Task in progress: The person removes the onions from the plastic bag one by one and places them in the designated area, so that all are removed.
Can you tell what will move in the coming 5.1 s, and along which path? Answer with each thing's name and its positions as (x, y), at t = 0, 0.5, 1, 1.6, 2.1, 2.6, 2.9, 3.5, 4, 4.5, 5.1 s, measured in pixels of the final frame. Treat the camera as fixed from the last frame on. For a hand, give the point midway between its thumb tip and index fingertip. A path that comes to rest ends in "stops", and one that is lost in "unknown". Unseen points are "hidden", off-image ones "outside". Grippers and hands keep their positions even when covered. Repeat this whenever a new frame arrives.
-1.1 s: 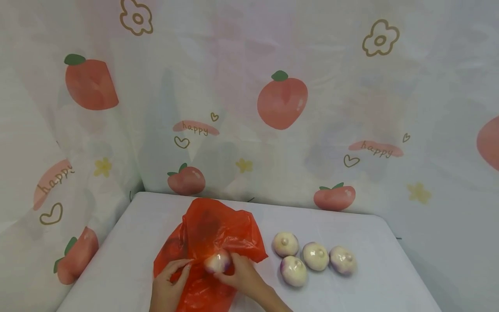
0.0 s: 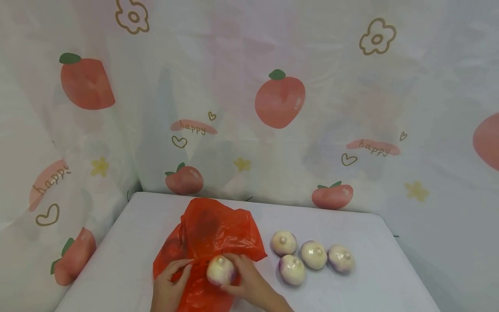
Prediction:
white and purple onion: (221, 270) (230, 271) (244, 272) (259, 270) (270, 267) (293, 259) (305, 259) (317, 274) (320, 282) stops
right hand: (230, 269) (240, 271) (254, 272) (269, 269) (283, 269) (303, 259) (315, 260) (326, 272) (331, 281) (330, 282) (329, 274)

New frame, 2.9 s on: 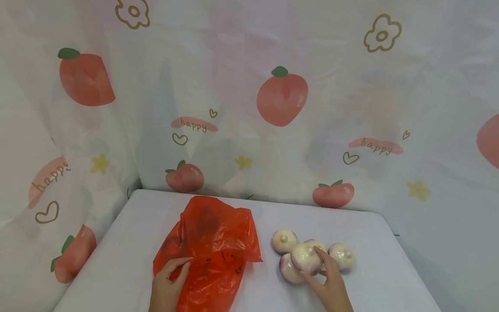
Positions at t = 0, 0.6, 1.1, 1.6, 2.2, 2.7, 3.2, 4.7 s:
white and purple onion: (306, 258) (318, 274) (321, 281) stops
right hand: (316, 259) (327, 271) (331, 280) (330, 281) (330, 273) (322, 266) (300, 266) (223, 272)

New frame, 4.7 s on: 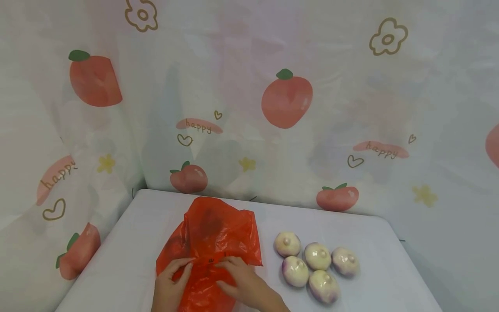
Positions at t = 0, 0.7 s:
right hand: (225, 273) (213, 265)

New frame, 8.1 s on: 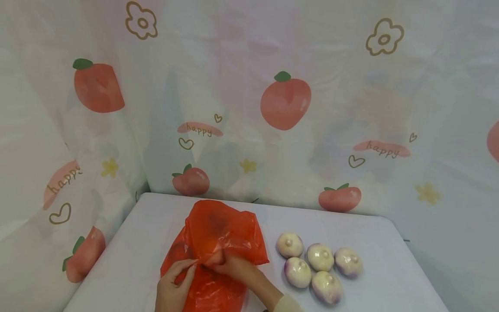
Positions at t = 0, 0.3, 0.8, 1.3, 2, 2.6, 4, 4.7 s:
white and purple onion: (214, 257) (215, 259) (216, 263) (222, 267) (236, 277) (250, 276) (287, 276) (318, 267)
right hand: (217, 253) (217, 252) (222, 256) (229, 264) (245, 274) (261, 273) (299, 276) (330, 266)

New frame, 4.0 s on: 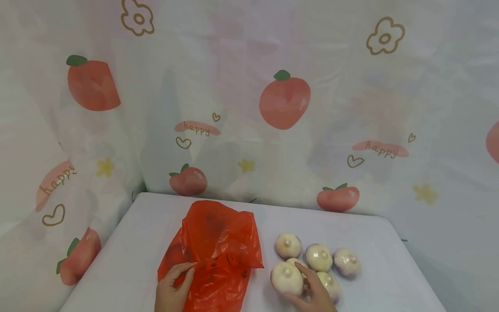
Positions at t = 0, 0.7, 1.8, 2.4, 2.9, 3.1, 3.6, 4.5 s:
white and purple onion: (287, 279) (318, 269) (356, 286) (355, 291) stops
right hand: (298, 277) (329, 267) (368, 285) (364, 288) unknown

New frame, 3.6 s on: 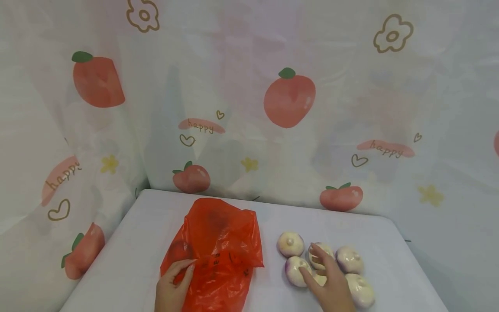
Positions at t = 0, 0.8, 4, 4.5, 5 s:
right hand: (314, 256) (234, 276) unknown

